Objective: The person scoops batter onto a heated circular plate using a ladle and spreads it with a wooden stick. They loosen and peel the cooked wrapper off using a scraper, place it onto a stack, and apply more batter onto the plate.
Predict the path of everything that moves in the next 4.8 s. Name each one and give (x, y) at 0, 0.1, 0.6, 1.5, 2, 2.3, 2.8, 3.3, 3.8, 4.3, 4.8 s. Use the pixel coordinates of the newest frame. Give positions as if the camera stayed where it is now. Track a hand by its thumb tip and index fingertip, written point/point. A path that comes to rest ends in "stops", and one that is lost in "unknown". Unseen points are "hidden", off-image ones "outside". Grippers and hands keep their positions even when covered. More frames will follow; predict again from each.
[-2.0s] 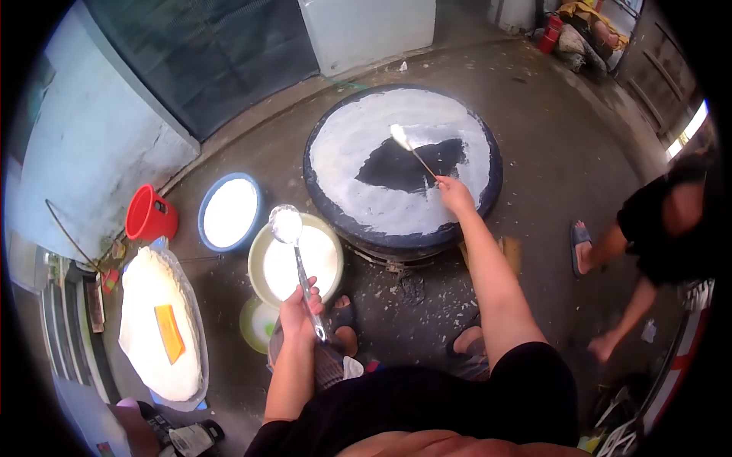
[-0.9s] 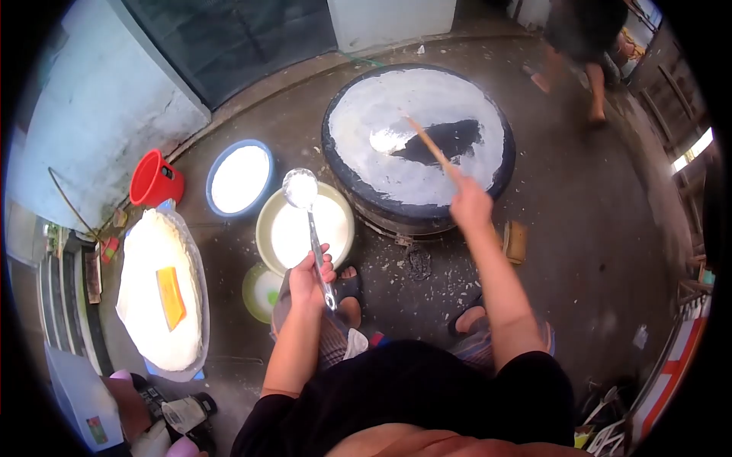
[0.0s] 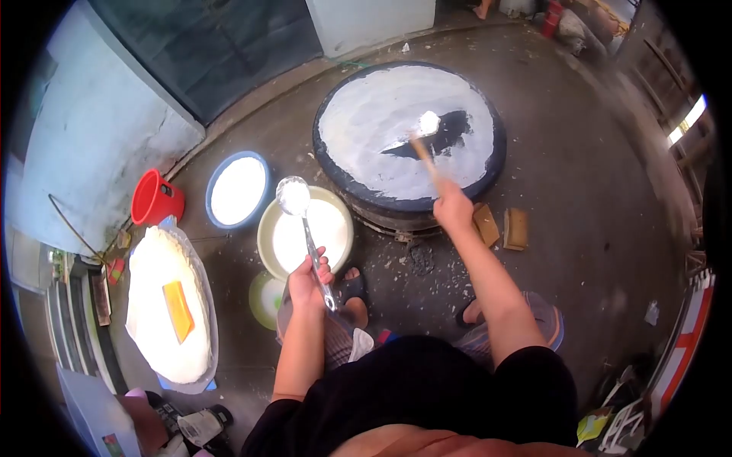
metal ladle: (305, 225) (307, 225) (313, 223) (321, 219) (313, 224) (308, 228) (310, 232) (313, 231) (319, 227) (357, 216) (390, 191)
wooden spreading stick: (427, 160) (444, 150) (470, 146) (464, 162) (435, 171) (418, 180) (406, 192) (465, 181) (471, 189) (480, 195) (438, 211)
right hand: (449, 196)/(446, 178) (463, 194)/(460, 176) (484, 190)/(483, 171) (481, 185)/(479, 178) (463, 196)/(461, 188) (446, 203)/(445, 196) (434, 236)/(428, 218) (480, 227)/(479, 206) (492, 217)/(489, 208) (484, 233)/(481, 226) (449, 247)/(447, 237)

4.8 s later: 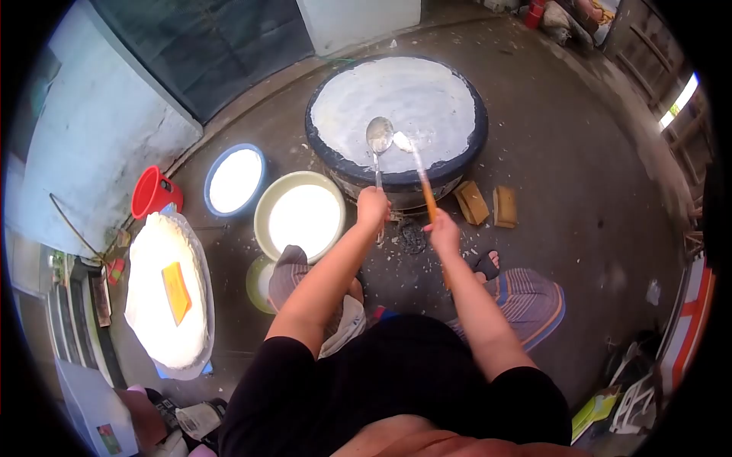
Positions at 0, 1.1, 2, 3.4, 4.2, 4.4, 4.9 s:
metal ladle: (377, 162) (279, 206) (304, 239) stops
wooden spreading stick: (424, 183) (399, 203) (402, 175) (464, 155) (427, 171) (418, 173) (396, 167)
left hand: (380, 187)/(388, 197) (267, 227)/(280, 224) (269, 225)/(271, 225) (376, 178)/(385, 177) (381, 185)/(391, 183) stops
right hand: (437, 216)/(435, 207) (422, 233)/(420, 219) (418, 201)/(416, 189) (473, 185)/(475, 174) (449, 204)/(445, 195) (426, 210)/(433, 173) (412, 218)/(413, 198)

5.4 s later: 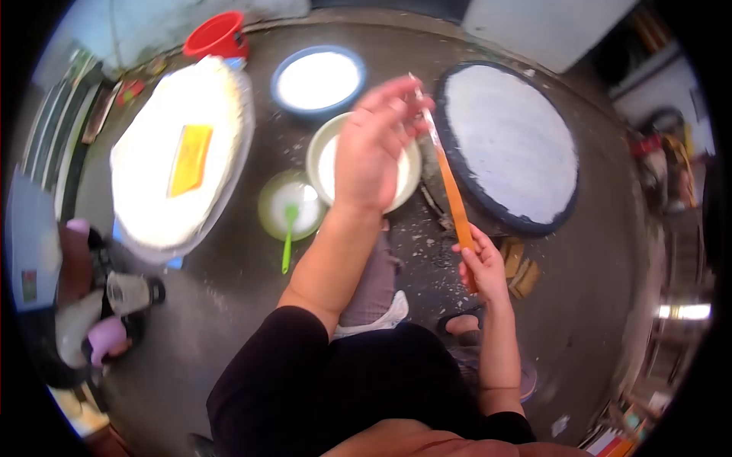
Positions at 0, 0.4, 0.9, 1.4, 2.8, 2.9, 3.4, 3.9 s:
wooden spreading stick: (447, 177) (353, 194) (322, 204) (319, 201) (391, 180) stops
green brush: (288, 236) (285, 222) (301, 222) (297, 219) (300, 230) stops
orange scraper: (190, 160) (190, 160) (190, 160) (190, 160) (190, 160) (190, 160) (191, 153) (263, 122)
left hand: (397, 103)/(411, 83) (300, 236)/(288, 223) (299, 250)/(304, 255) (296, 243)/(299, 246) (256, 209)/(243, 186) (219, 185)/(197, 169) (195, 177)/(187, 183) (221, 156)/(223, 131)
right hand: (465, 250)/(469, 226) (396, 217)/(392, 201) (344, 209)/(339, 201) (351, 208)/(334, 198) (402, 245)/(408, 223) (406, 257)/(409, 239) (418, 273)/(420, 263) (440, 240)/(455, 218)

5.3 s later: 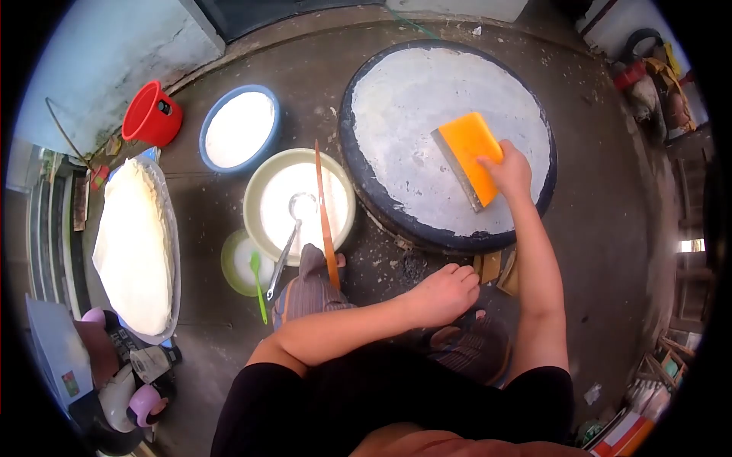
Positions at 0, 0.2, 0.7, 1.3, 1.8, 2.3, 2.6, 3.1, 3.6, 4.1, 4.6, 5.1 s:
orange scraper: (470, 159) (463, 159) (445, 175) (444, 163) (482, 176) (485, 216) (500, 217) (494, 240) (489, 265) (482, 270) (555, 227) (563, 144)
left hand: (465, 305)/(467, 292) (460, 304)/(468, 290) (472, 304)/(482, 289) (475, 296)/(488, 279) (455, 217)/(447, 195) (433, 182)/(426, 171) (424, 175)/(426, 175) (356, 152)/(365, 147) (240, 200)/(237, 177) (199, 261)/(199, 253) (320, 304)/(325, 291) (370, 250)/(379, 235)
right hand: (482, 161)/(497, 154) (477, 167)/(490, 161) (468, 196)/(472, 190) (461, 179)/(471, 175) (498, 182)/(508, 172) (504, 222)/(508, 207) (517, 223)/(520, 208) (512, 244)/(515, 231) (504, 270)/(509, 255) (498, 278)/(503, 263) (562, 230)/(571, 232) (570, 146)/(585, 143)

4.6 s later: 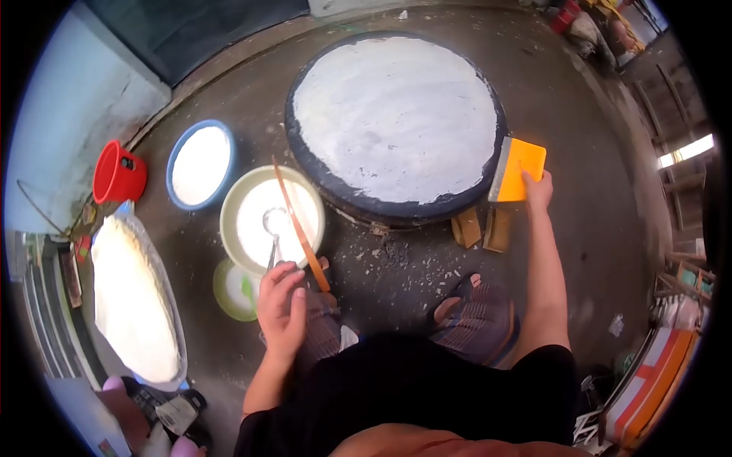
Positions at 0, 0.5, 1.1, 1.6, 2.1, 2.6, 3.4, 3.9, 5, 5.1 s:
orange scraper: (517, 170) (503, 93) (439, 33) (277, 90) (368, 257) (500, 179) (391, 287) stops
thin round white wrapper: (395, 120) (395, 120) (395, 120) (395, 120) (395, 120) (395, 120) (400, 112) (416, 87) (393, 111) (392, 111)
left hand: (298, 292)/(298, 277) (332, 232)/(337, 215) (337, 196)/(339, 182) (338, 208)/(340, 192) (323, 262)/(325, 246) (344, 286)/(345, 273) (374, 198)/(388, 181) (403, 112)/(401, 109) (322, 135)/(316, 138) (322, 139)/(315, 141)
right hand: (526, 171)/(535, 170) (510, 92)/(525, 85) (455, 34)/(457, 19) (292, 72)/(273, 67) (390, 251)/(387, 241) (505, 185)/(518, 182) (410, 302)/(411, 287) (420, 301)/(419, 291) unknown

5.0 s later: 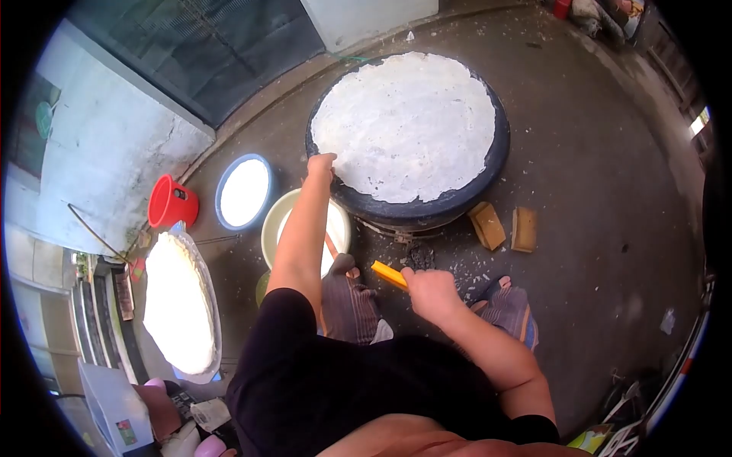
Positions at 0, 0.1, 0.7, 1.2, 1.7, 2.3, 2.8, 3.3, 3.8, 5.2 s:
orange scraper: (390, 275) (390, 275) (393, 277) (402, 275) (296, 174) (118, 278) (255, 284) (383, 216) (354, 239) (368, 75)
thin round white wrapper: (403, 127) (403, 127) (400, 134) (380, 165) (231, 171) (115, 226) (182, 305) stops
left hand: (335, 155)/(331, 158) (335, 159)/(331, 161) (328, 177)/(327, 182) (283, 172)/(283, 176) (120, 215)/(119, 211) (72, 300)/(72, 293) (192, 365)/(188, 359) (185, 365)/(186, 366) (229, 329)/(221, 320) (294, 244)/(300, 239)

